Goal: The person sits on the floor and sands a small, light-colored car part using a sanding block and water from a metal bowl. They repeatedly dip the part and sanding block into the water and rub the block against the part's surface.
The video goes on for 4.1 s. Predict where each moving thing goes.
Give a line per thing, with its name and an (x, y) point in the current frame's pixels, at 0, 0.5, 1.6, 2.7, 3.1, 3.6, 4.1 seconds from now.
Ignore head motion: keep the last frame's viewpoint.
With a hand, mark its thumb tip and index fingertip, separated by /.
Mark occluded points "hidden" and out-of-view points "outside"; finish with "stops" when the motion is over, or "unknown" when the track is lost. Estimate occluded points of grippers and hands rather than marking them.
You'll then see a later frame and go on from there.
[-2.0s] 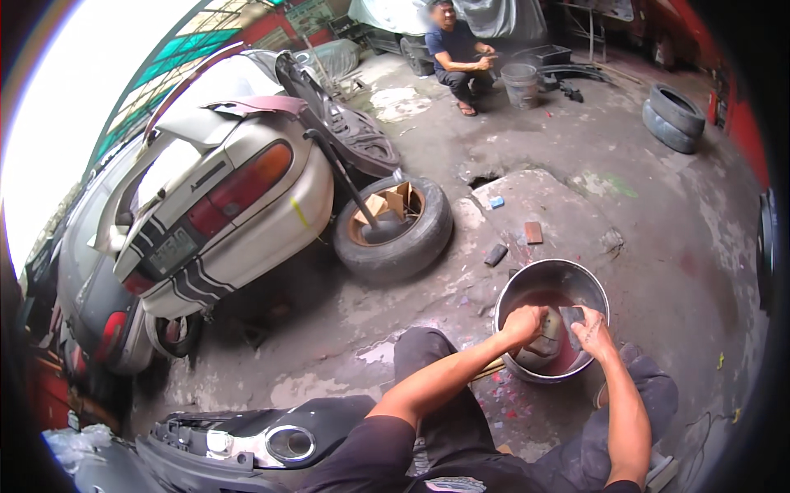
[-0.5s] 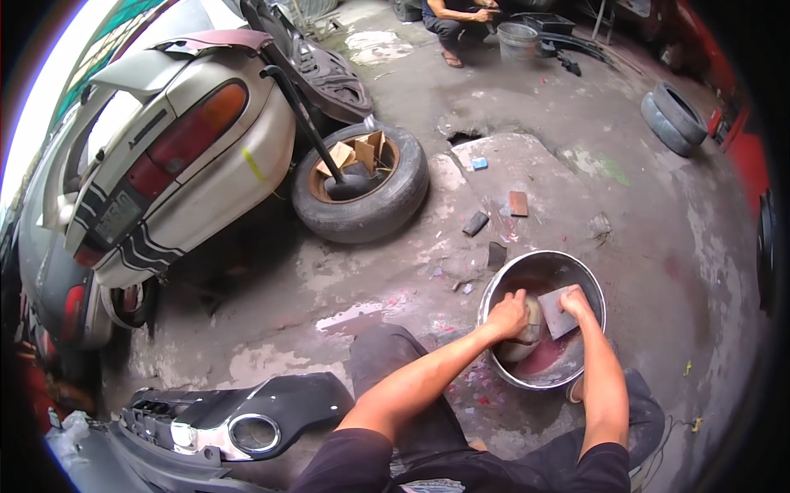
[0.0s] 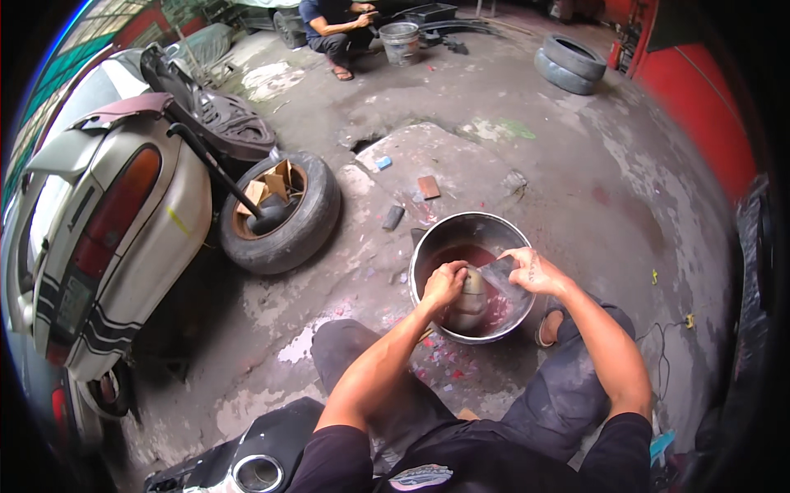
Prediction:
left hand: (466, 271)/(466, 264) (470, 284)/(466, 269) (472, 303)/(464, 265) (467, 290)/(451, 264) (461, 287)/(445, 264) (460, 287)/(446, 266) (468, 291)/(452, 269)

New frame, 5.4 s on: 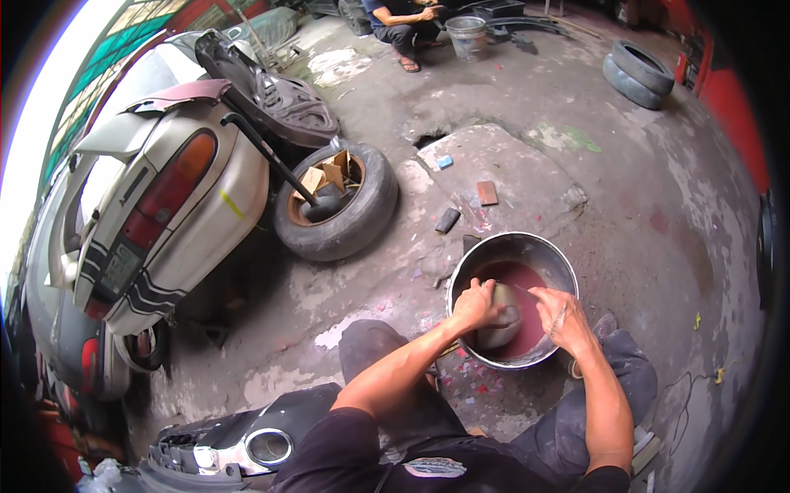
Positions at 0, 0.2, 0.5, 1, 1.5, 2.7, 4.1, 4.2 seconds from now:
thin gray rectangular sheet: hidden hidden hidden hidden (537, 292) (564, 301) (605, 304) (607, 306)
left hand: (504, 308)/(492, 283) (510, 314)/(501, 287) (511, 313)/(505, 289) (508, 314)/(502, 287) (506, 314)/(497, 284) (500, 291)/(496, 291) (536, 278)/(527, 287) (526, 275)/(515, 283)
right hand: (542, 303)/(534, 290) (542, 300)/(534, 288) (542, 300)/(534, 287) (546, 301)/(539, 288) (551, 300)/(544, 285) (569, 300)/(564, 287) (614, 304)/(609, 288) (613, 303)/(608, 288)

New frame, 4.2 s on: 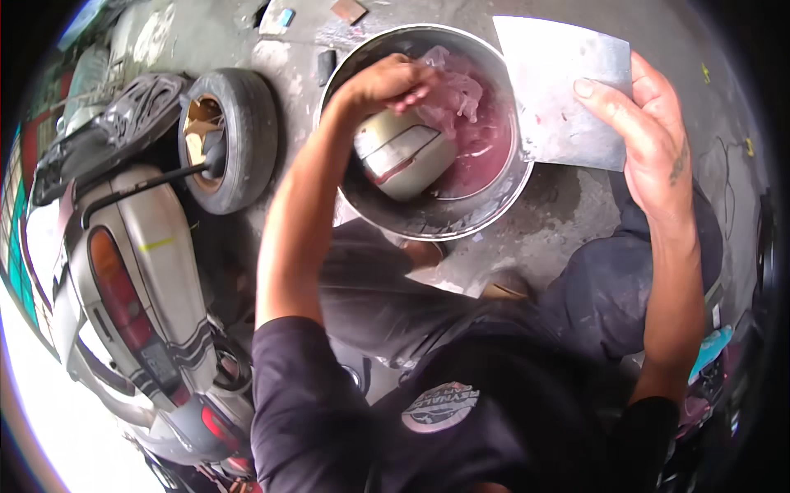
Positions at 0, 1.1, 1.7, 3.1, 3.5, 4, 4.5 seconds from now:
light-colored car mirror cover: (404, 152) (436, 156) (433, 156) stops
thin gray rectangular sheet: (567, 94) (443, 133) (434, 159) (440, 143) (457, 144) (455, 154) (447, 163)
left hand: (427, 80)/(418, 98) (422, 141)/(399, 116) (419, 146)/(403, 116) (421, 143)/(404, 121) (409, 144)/(395, 122) stops
right hand: (577, 87)/(552, 55) (454, 147)/(443, 123) (460, 176)/(435, 144) (460, 154)/(446, 126) (452, 132)/(443, 119) (456, 146)/(444, 128) (440, 152)/(427, 130)

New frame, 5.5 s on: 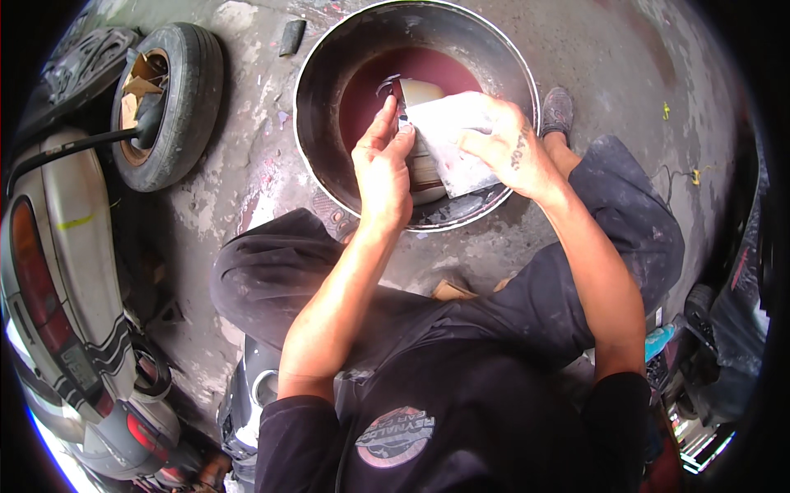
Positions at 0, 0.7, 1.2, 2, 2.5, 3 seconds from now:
thin gray rectangular sheet: (453, 143) (453, 142) (452, 139) (447, 129) (428, 148) (428, 131)
right hand: (456, 134)/(442, 115) (455, 134)/(442, 111) (453, 135)/(438, 110) (474, 148)/(445, 119) (450, 168)/(424, 129) (446, 149)/(434, 116)

